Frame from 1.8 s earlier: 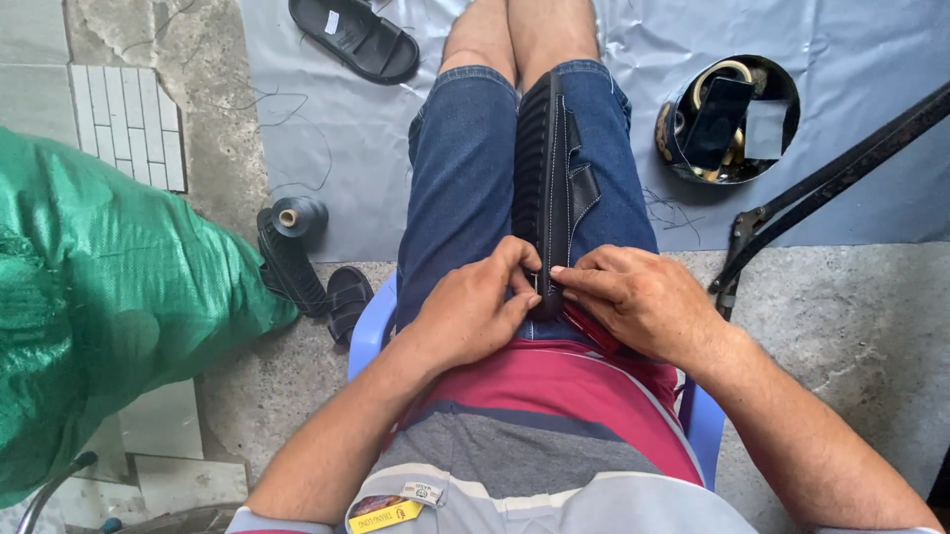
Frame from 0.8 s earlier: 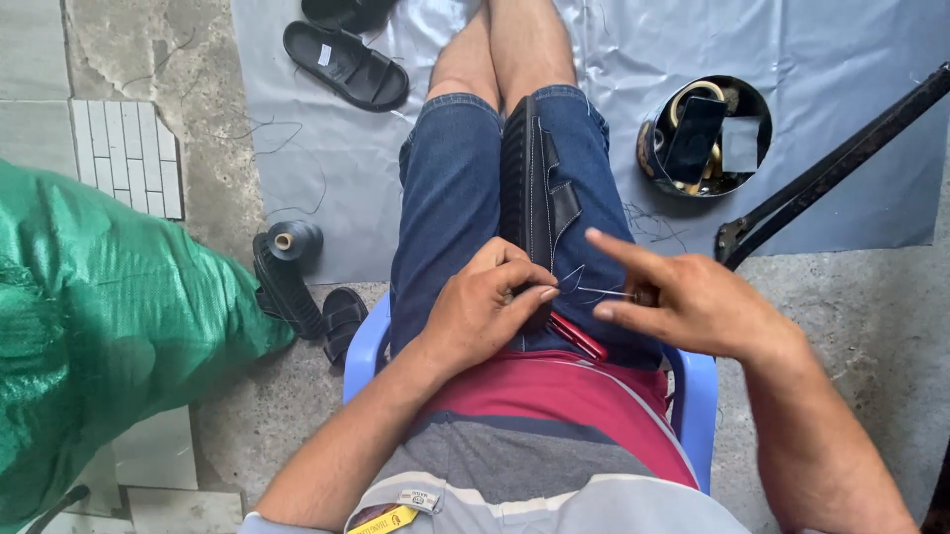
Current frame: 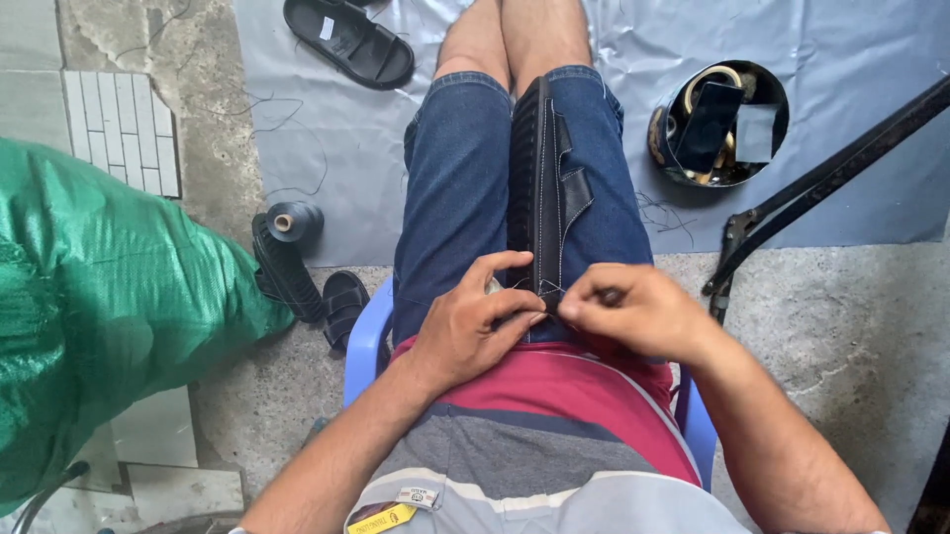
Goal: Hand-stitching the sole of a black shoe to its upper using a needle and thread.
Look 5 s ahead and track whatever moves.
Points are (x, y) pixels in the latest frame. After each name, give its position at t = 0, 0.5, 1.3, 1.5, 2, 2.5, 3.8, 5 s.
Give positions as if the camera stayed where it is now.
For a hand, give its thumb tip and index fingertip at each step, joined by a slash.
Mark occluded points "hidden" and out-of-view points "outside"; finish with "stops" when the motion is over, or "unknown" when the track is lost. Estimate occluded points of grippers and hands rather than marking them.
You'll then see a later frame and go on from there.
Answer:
black sandal with white stitching: (545, 193) (540, 198) (552, 215) (558, 232) (536, 254) (519, 247) (531, 234) (530, 214)
wooden-handled stitching awl: (606, 298) (604, 294) (602, 286) (613, 313) (614, 334) hidden hidden hidden
red thread snips: (584, 333) (584, 333) (584, 333) (584, 333) (584, 333) (587, 327) (574, 380) (574, 380)
stitching thread: (549, 292) (557, 289) (550, 324) (547, 335) (521, 337) (526, 319) (402, 310) (402, 310)
left hand: (533, 318)/(538, 310) (508, 312)/(519, 287) (449, 472)/(476, 461) (529, 390)/(525, 302) (488, 348)/(504, 320) (502, 360)/(465, 273) (522, 355)/(512, 274) (544, 347)/(531, 271)
right hand: (573, 310)/(571, 308) (613, 275)/(598, 241) (554, 289)/(548, 285) (571, 313)/(560, 304) (576, 330)/(567, 317) (569, 371)/(571, 342) (583, 335)/(537, 313) (577, 321)/(556, 313)

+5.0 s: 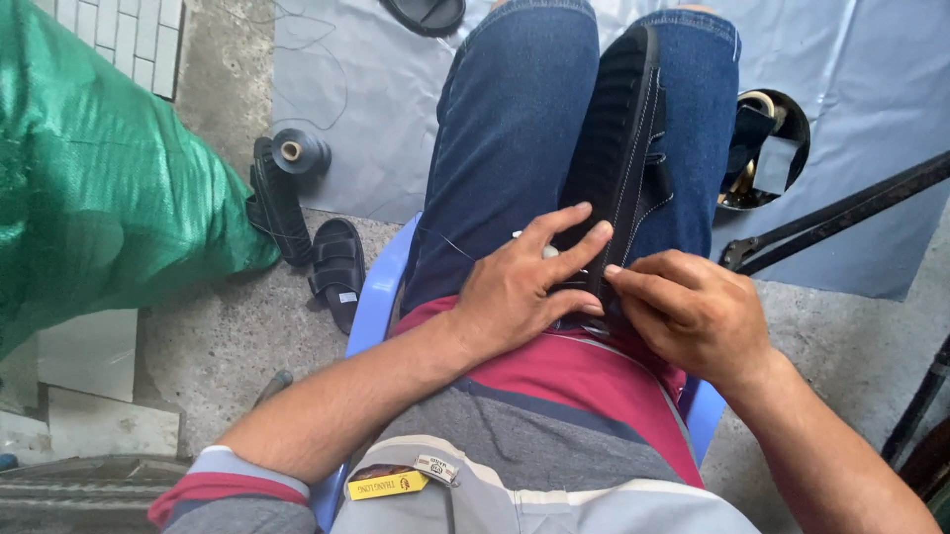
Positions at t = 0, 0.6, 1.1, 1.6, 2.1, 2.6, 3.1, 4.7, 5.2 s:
black sandal with white stitching: (620, 171) (622, 178) (629, 183) (620, 183) (624, 186) (633, 188) (640, 175) (643, 191) (624, 187)
stitching thread: (456, 246) hidden hidden (582, 298) (578, 284) (608, 284) (642, 283) (663, 272) (556, 285)
left hand: (597, 312)/(608, 229) (563, 319)/(570, 322) (567, 308)/(621, 270) (578, 307)/(572, 282) (568, 298)/(552, 272) (559, 293)/(608, 257) (616, 308)/(632, 277) (594, 338)/(600, 332) (541, 303)/(548, 289)
right hand: (629, 295)/(613, 282) (634, 302)/(610, 281) (640, 305)/(610, 283) (646, 307)/(604, 280) (626, 298)/(608, 287) (648, 315)/(610, 289) (703, 315)/(671, 259) (795, 198)/(747, 196) (607, 285)/(599, 272)

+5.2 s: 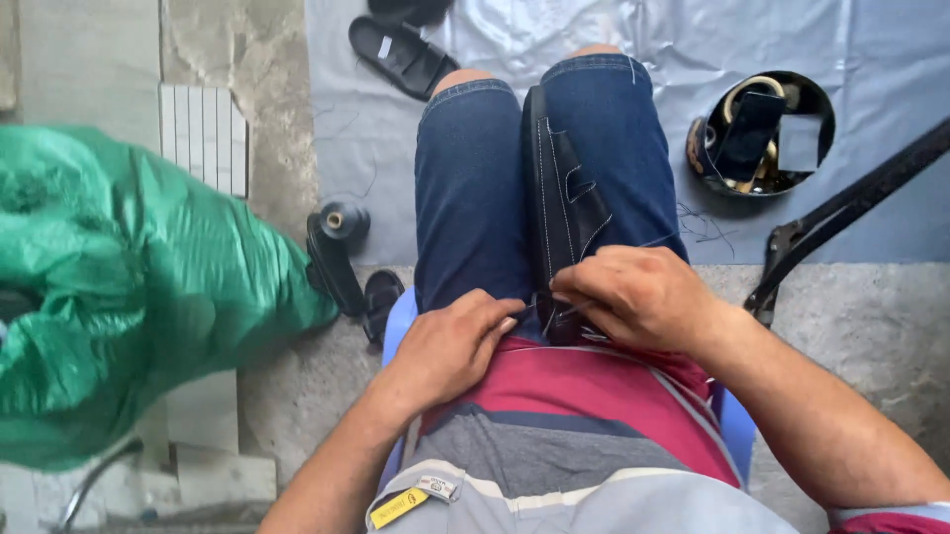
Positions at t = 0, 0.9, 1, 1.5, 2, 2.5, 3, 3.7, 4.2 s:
black sandal with white stitching: (561, 211) (559, 215) (557, 214) (552, 216) (550, 213) (556, 207) (555, 205) (554, 206) (520, 141)
wooden-handled stitching awl: hidden (620, 317) (618, 316) (600, 297) hidden hidden hidden (611, 286) (602, 235)
stitching thread: (534, 304) (643, 260) (643, 258) (480, 296) (425, 295) (425, 295) (425, 295) hidden hidden
left hand: (512, 322)/(523, 308) (525, 304)/(535, 275) (520, 300)/(535, 275) (413, 267)/(398, 239) (541, 327)/(528, 241) (556, 326)/(543, 242) (556, 325)/(544, 241) (568, 320)/(536, 221) (458, 202)/(483, 208)
right hand: (567, 297)/(557, 287) (587, 302)/(575, 294) (586, 300)/(574, 292) (620, 309)/(576, 289) (607, 302)/(564, 288) (614, 312)/(567, 290) (598, 298)/(575, 286) (586, 289)/(579, 280) (642, 244)/(637, 209)

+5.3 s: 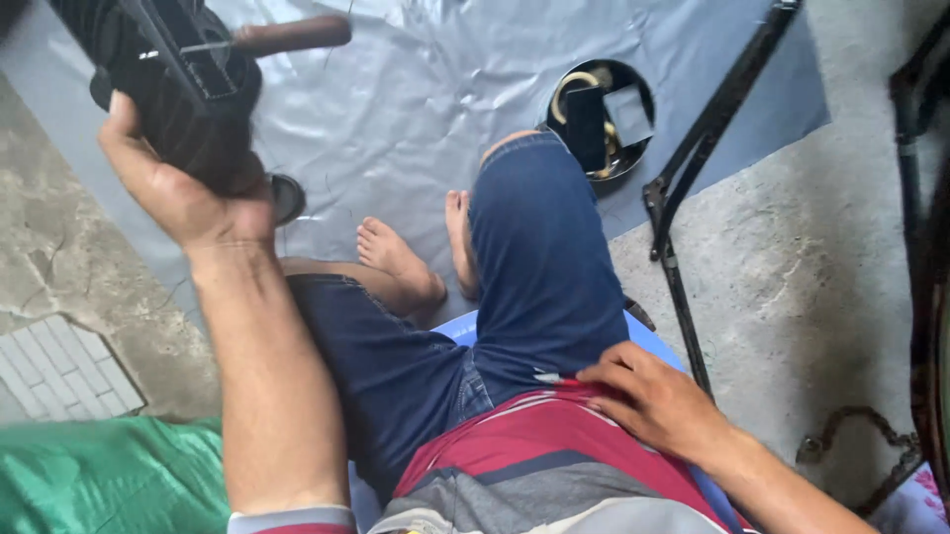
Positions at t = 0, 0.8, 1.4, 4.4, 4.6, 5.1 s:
black sandal with white stitching: (171, 67) outside (136, 119) hidden outside (100, 85)
wooden-handled stitching awl: (285, 37) outside (226, 162) hidden hidden (177, 208)
red thread snips: (576, 384) (501, 112) stops
round gray seat cushion: hidden hidden outside (547, 391) (563, 398) hidden
left hand: (114, 95)/(160, 49) outside (338, 140)/(326, 123) unknown
right hand: (592, 402)/(577, 376) (538, 20)/(546, 19) outside (552, 427)/(563, 405) (559, 391)/(574, 364) (441, 146)/(436, 125)

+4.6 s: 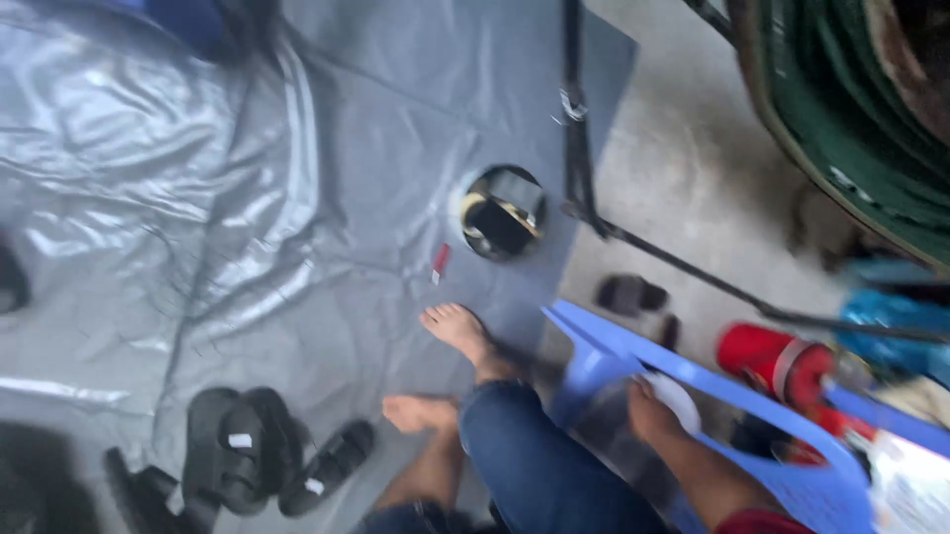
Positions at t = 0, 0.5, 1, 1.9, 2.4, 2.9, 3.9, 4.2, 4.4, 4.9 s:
black sandal with white stitching: (145, 497) (225, 512) outside outside outside outside outside outside outside outside
wooden-handled stitching awl: hidden (336, 526) outside outside outside outside outside outside outside (706, 530)
left hand: (403, 496)/(406, 493) (393, 424)/(393, 421) outside outside outside outside outside outside outside outside
right hand: (640, 418)/(632, 387) (430, 324)/(417, 318) (556, 320)/(549, 311) unknown

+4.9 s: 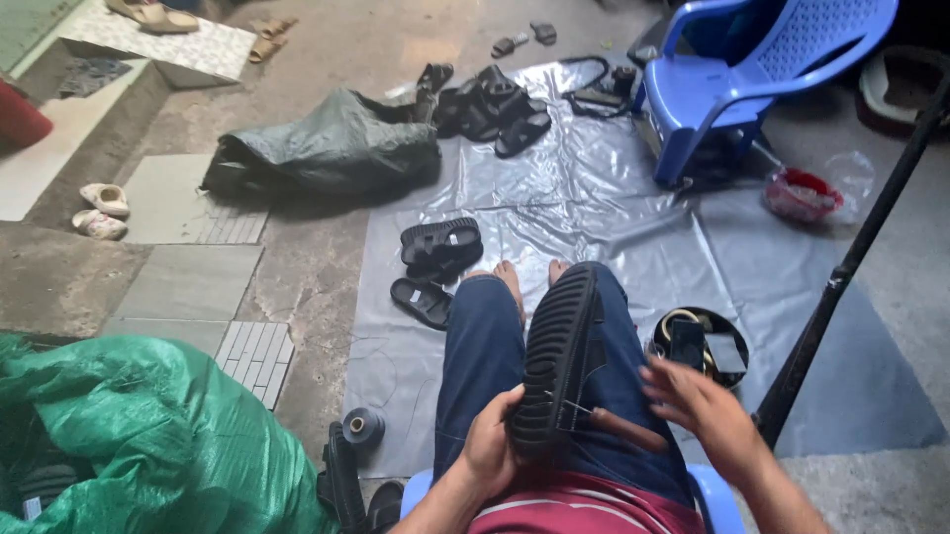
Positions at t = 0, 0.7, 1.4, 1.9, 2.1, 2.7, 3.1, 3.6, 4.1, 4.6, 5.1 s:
black sandal with white stitching: (558, 359) (571, 348) (562, 340) (560, 341) (558, 341) (553, 341) (556, 343) (554, 339) stops
wooden-handled stitching awl: (623, 427) (636, 425) (614, 407) (587, 407) hidden hidden hidden (634, 406) (620, 412) (604, 420) (595, 411)
stitching thread: hidden (560, 405) (560, 405) (468, 422) (540, 408) (545, 394) (569, 395) (580, 395) (568, 412) (568, 423) (557, 419)
left hand: (521, 387)/(552, 394) (546, 398)/(545, 386) (562, 435)/(544, 398) (555, 434)/(545, 396) (524, 421)/(528, 415) (540, 402)/(536, 375) (543, 401)/(566, 372) (564, 398)/(568, 393) (558, 416)/(562, 407) (552, 431)/(557, 420) (551, 437)/(554, 428)
right hand: (675, 372)/(650, 360) (574, 321)/(587, 316) (564, 324)/(578, 301) (588, 410)/(573, 391) (590, 407)/(573, 396) (583, 407)/(568, 397) (624, 420)/(584, 388) (613, 437)/(588, 375) (581, 402)/(583, 407) (576, 422)/(582, 422) (576, 437)/(563, 437)

